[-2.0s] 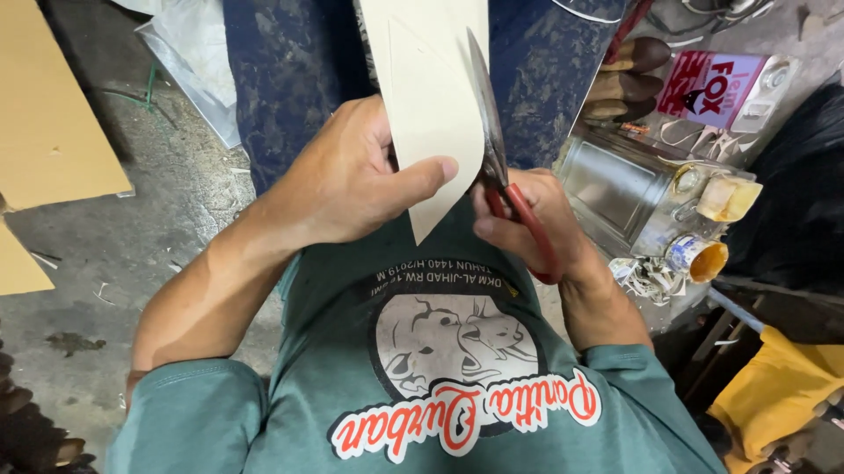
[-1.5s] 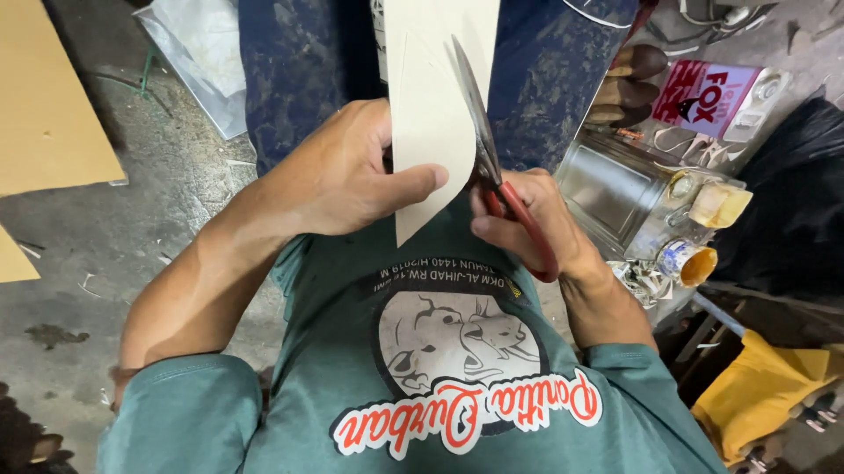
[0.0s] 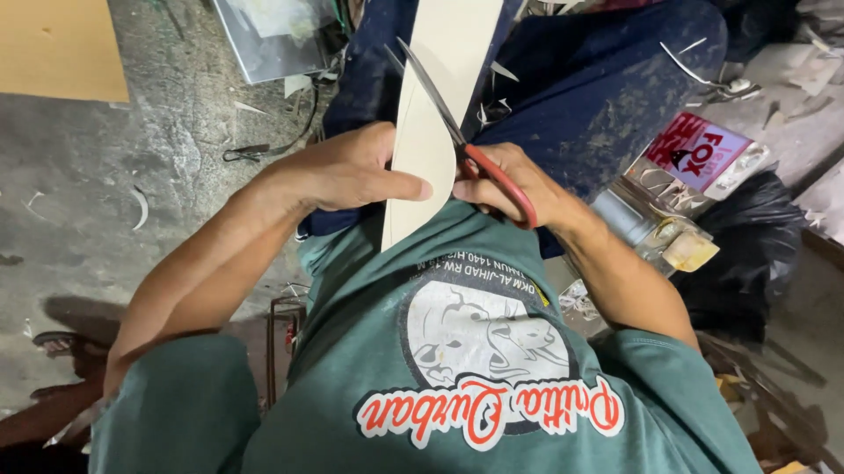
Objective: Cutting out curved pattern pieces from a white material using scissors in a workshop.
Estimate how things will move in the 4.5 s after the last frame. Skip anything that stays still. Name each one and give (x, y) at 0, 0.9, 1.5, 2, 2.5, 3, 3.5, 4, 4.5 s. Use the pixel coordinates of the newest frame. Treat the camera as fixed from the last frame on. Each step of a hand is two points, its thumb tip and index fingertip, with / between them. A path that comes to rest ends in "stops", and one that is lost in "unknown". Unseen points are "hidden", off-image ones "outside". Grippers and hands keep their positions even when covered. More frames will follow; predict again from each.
red-handled scissors: (460, 145) (682, 148) (581, 173) (557, 185) (552, 194) (556, 197) (559, 197) (573, 181) (563, 202)
long white material strip: (442, 86) outside stops
curved white pattern piece: hidden (558, 116) (578, 65) (586, 85) (586, 86) (588, 95) (585, 111) (594, 116) (590, 122)
left hand: (418, 195)/(438, 183) (534, 121)/(541, 84) (571, 50)/(577, 35) (591, 85)/(602, 45) (591, 98)/(599, 67) (586, 129)/(604, 80) (581, 157)/(603, 114) (577, 178)/(616, 115) (573, 176)/(622, 74)
right hand: (454, 186)/(483, 194) (602, 154)/(594, 142) (544, 229)/(537, 209) (532, 240)/(517, 214) (521, 241)/(523, 234) (519, 235)/(520, 229) (520, 235)/(516, 225) (543, 230)/(546, 226) (531, 233)/(539, 240)

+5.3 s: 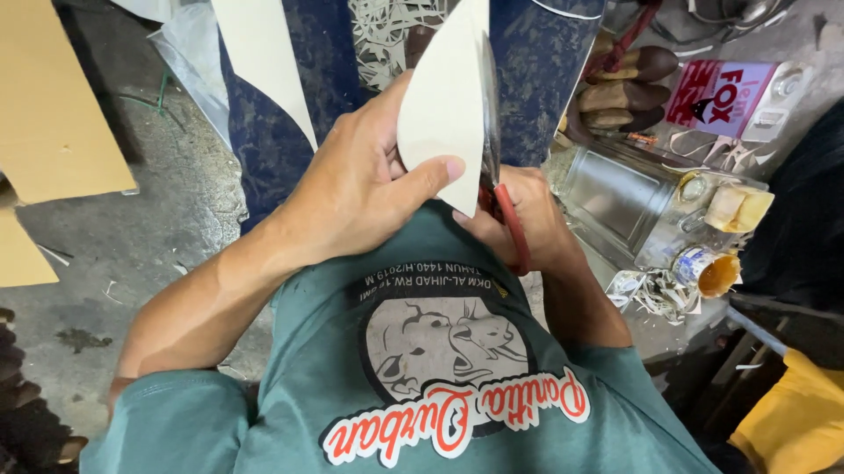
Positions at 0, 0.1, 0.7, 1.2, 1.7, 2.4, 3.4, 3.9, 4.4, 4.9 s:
red-handled scissors: (493, 178) (490, 178) (497, 172) (507, 168) (613, 118) (534, 185) (519, 168) (531, 158) (518, 166) (555, 152)
curved white pattern piece: (443, 108) (442, 112) (455, 133) (463, 157) (435, 91) outside (516, 37) (509, 59) (507, 65) (454, 48)
curved white pattern piece: hidden hidden hidden hidden (543, 125) (554, 141) stops
left hand: (445, 169)/(456, 71) (443, 171)/(457, 77) (450, 193)/(468, 115) (460, 209)/(479, 147) (407, 82)/(444, 76) outside (508, 74)/(515, 22) (501, 100)/(514, 40) (500, 107)/(510, 49) (438, 69)/(452, 27)
right hand: (464, 219)/(483, 215) (459, 218)/(479, 216) (464, 208)/(484, 212) (472, 201)/(495, 209) (546, 154)/(550, 150) (513, 199)/(525, 190) (491, 198)/(490, 190) (506, 198)/(507, 188) (487, 198)/(488, 175) (517, 182)/(532, 175)

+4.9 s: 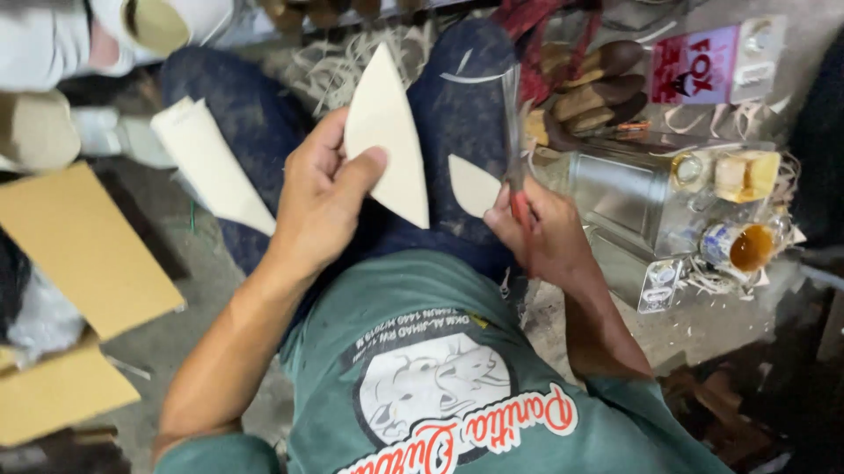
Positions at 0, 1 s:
red-handled scissors: (516, 188) (460, 240)
curved white pattern piece: (475, 187) (489, 199)

